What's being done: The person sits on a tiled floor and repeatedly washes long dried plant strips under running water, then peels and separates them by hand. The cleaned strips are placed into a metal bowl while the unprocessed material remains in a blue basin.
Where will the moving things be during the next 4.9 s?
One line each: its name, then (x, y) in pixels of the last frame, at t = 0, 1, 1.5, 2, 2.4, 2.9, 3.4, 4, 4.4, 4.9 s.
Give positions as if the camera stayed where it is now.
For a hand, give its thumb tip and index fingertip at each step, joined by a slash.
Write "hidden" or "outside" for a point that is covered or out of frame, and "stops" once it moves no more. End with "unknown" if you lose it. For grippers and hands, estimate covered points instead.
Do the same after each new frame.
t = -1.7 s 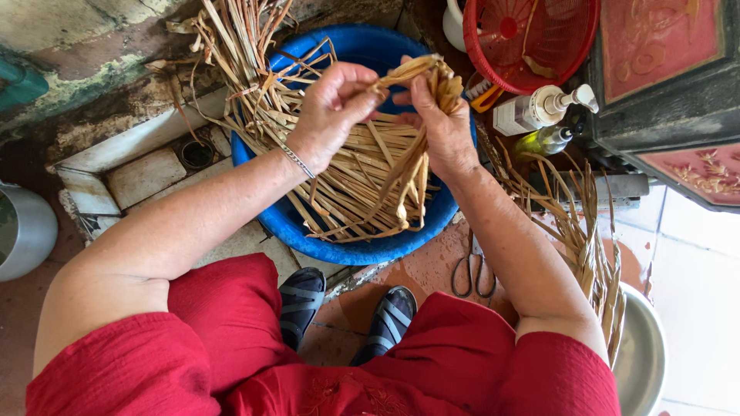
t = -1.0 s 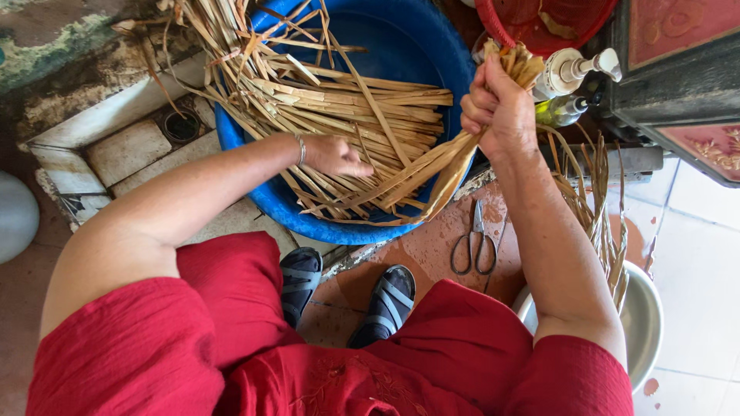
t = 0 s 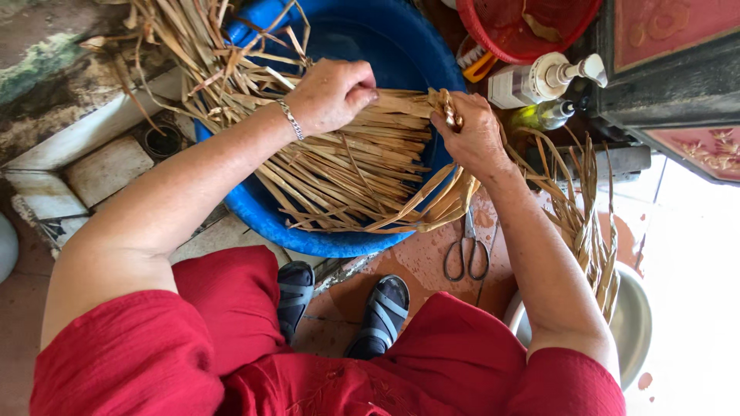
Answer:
bundle of dried plant strips: (462, 168) (427, 143) (425, 150) (416, 153) (408, 157) (402, 159) (397, 151) (420, 110) (454, 126) (477, 139)
long dried plant strip: (387, 102) (328, 71) (324, 87) (324, 93) (347, 131) (355, 129) (353, 120) (362, 169) hidden hidden
left hand: (378, 96)/(368, 95) (318, 57)/(317, 68) (320, 78)/(313, 77) (335, 97)/(324, 88) (350, 130)/(341, 132) (362, 134)/(369, 109) (357, 113)/(352, 105) (371, 125)/(376, 99) (334, 183)/(325, 186) (328, 110)/(331, 96)
right hand: (435, 119)/(435, 102) (393, 101)/(386, 95) (387, 114)/(386, 113) (376, 117)/(376, 106) (371, 119)/(378, 116) (376, 112)/(379, 106) (368, 105)/(377, 114) (432, 39)/(416, 38) (487, 39)/(472, 63) (479, 79)/(471, 83)

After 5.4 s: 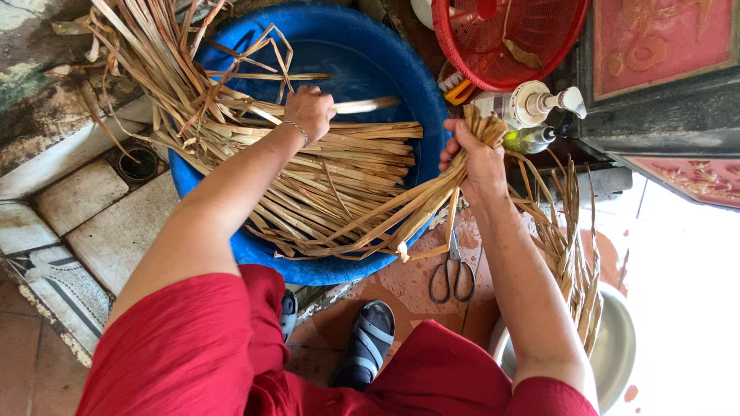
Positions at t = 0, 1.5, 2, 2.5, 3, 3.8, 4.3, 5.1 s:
bundle of dried plant strips: (460, 168) (413, 172) (406, 181) (401, 189) (400, 192) (388, 185) (385, 181) (437, 129)
long dried plant strip: (341, 107) (328, 163) (300, 118) (299, 113) (334, 160) (350, 160) (331, 119) (331, 146)
left hand: (336, 111)/(329, 110) (308, 172)/(308, 188) (294, 116)/(285, 114) (302, 125)/(293, 126) (319, 164)/(314, 163) (352, 176)/(354, 143) (325, 123)/(335, 122) (306, 157)/(312, 153)
right hand: (460, 123)/(449, 127) (383, 132)/(380, 127) (368, 152)/(370, 145) (362, 153)/(361, 141) (365, 157)/(365, 148) (366, 141)/(364, 134) (360, 130)/(360, 112) (494, 56)/(475, 60)

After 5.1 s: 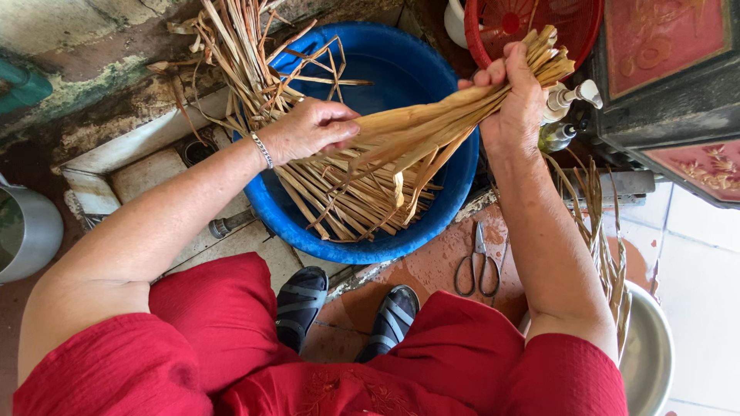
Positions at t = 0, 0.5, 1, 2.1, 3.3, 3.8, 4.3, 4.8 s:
bundle of dried plant strips: (468, 110) (481, 125) (439, 150) (426, 157) (417, 155) (433, 146) (430, 152) (424, 153)
long dried plant strip: (376, 122) (364, 89) (350, 87) (379, 119) (370, 106) (360, 109) (362, 99) (361, 87)
left hand: (353, 133)/(357, 134) (337, 95)/(338, 85) (336, 83)/(347, 61) (368, 121)/(364, 127) (379, 116)/(383, 111) (348, 114)/(356, 104) (349, 99)/(341, 88) (356, 94)/(352, 80)
right hand: (519, 44)/(503, 49) (497, 50)/(499, 53) (407, 117)/(407, 123) (398, 117)/(400, 113) (389, 116)/(390, 111) (408, 105)/(406, 77) (401, 114)/(403, 112) (396, 118)/(398, 112)

